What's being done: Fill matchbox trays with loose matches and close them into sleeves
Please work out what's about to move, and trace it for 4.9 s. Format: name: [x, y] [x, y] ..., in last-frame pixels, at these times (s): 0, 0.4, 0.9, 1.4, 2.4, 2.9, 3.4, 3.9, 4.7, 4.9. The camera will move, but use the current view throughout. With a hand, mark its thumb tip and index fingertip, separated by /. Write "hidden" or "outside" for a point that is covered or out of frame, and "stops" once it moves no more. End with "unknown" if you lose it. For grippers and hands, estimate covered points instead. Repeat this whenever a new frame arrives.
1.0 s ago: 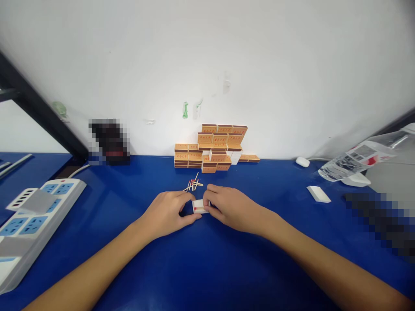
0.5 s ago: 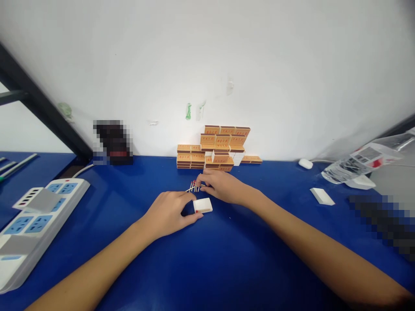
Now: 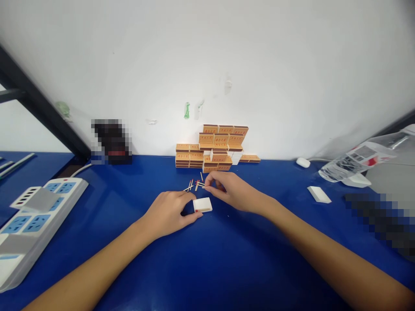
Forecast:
red-tipped matchstick: [203, 185] [205, 189] [204, 201] [201, 203] hidden hidden hidden hidden hidden hidden
red-tipped matchsticks: hidden hidden [197, 186] [197, 186] [197, 186] [197, 186] [197, 186] [204, 191] [193, 200] [194, 202]
right hand: [208, 188]/[207, 188] [207, 191]/[201, 192] [208, 198]/[207, 200] [207, 199]/[206, 202] [203, 187]/[202, 187] [210, 182]/[211, 184] [204, 187]/[200, 185] [205, 191]/[208, 193] [196, 198]/[198, 202] [198, 199]/[200, 199]

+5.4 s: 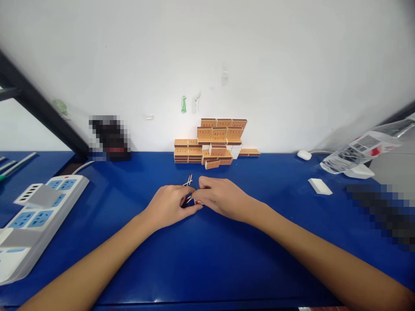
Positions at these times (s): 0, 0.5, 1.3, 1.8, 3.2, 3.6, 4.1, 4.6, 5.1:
red-tipped matchsticks: [189, 180] [189, 180] [189, 180] [189, 180] [205, 185] [215, 184] [202, 197] hidden hidden
left hand: [199, 205]/[191, 202] [199, 205]/[191, 201] [199, 214]/[195, 205] [198, 209]/[193, 200] stops
right hand: [199, 198]/[197, 203] [201, 194]/[199, 197] [193, 182]/[192, 183] [208, 198]/[208, 201] [207, 185]/[210, 187] [218, 185]/[215, 184] [205, 194]/[202, 194] [207, 197]/[206, 200] [210, 198]/[207, 199]

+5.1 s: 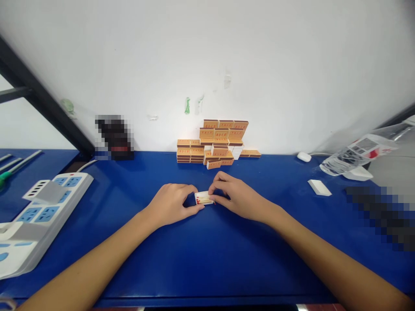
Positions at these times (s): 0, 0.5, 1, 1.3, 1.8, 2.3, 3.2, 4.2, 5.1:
white matchbox tray with matches: [204, 198] [203, 198] [203, 197] [200, 193] [202, 196] [202, 195] [219, 202] [218, 186] [218, 185]
empty white matchbox tray: [320, 187] [320, 187] [320, 187] [320, 187] [320, 187] [320, 187] [320, 187] [301, 180] [286, 169]
left hand: [201, 205]/[197, 196] [202, 205]/[198, 196] [201, 205]/[197, 197] [198, 199]/[194, 192] [200, 202]/[195, 194] [199, 202]/[195, 194] [217, 209]/[211, 199] [217, 192]/[211, 182] [217, 191]/[211, 182]
right hand: [212, 197]/[209, 197] [210, 194]/[211, 198] [213, 195]/[213, 198] [218, 192]/[212, 194] [214, 189]/[216, 194] [219, 186]/[215, 190] [253, 172]/[255, 177] [296, 185]/[305, 185] [258, 150]/[266, 155]

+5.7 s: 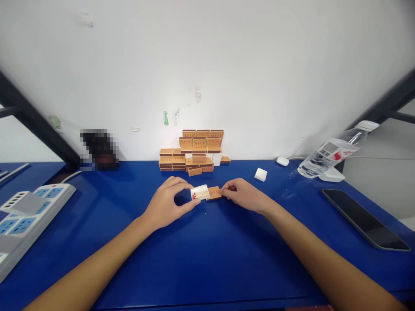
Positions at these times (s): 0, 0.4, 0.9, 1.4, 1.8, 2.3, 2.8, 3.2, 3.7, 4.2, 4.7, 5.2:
white matchbox tray with matches: [200, 193] [209, 194] [219, 190] [219, 189] [220, 192] [216, 188] hidden hidden hidden hidden hidden hidden
orange matchbox sleeve: [215, 193] [209, 192] [201, 191] [200, 189] [201, 192] [203, 190] [192, 178] [175, 160] [165, 153] [176, 157] stops
left hand: [198, 199]/[196, 190] [208, 203]/[206, 191] [200, 199]/[200, 183] [199, 196]/[199, 183] [199, 199]/[201, 185] [201, 198]/[200, 185] [190, 185]/[188, 174] [173, 164]/[170, 158] [166, 156]/[161, 150] [175, 162]/[174, 154] [179, 161]/[175, 158] [188, 186]/[182, 186]
right hand: [218, 191]/[226, 196] [212, 201]/[208, 190] [222, 196]/[215, 186] [221, 195]/[213, 183] [222, 197]/[214, 185] [213, 196]/[210, 179] [214, 195]/[214, 175] [220, 194]/[215, 190] [224, 193]/[219, 192] [224, 193]/[220, 194] [225, 193]/[221, 195] [224, 194]/[221, 198]

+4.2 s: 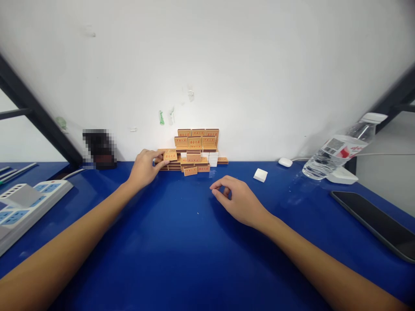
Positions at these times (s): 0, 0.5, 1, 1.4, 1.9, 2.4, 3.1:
left hand: [168, 160]/[169, 153] [173, 159]/[169, 157] [179, 183]/[174, 184] [173, 195]/[155, 199] [175, 196]/[163, 202] stops

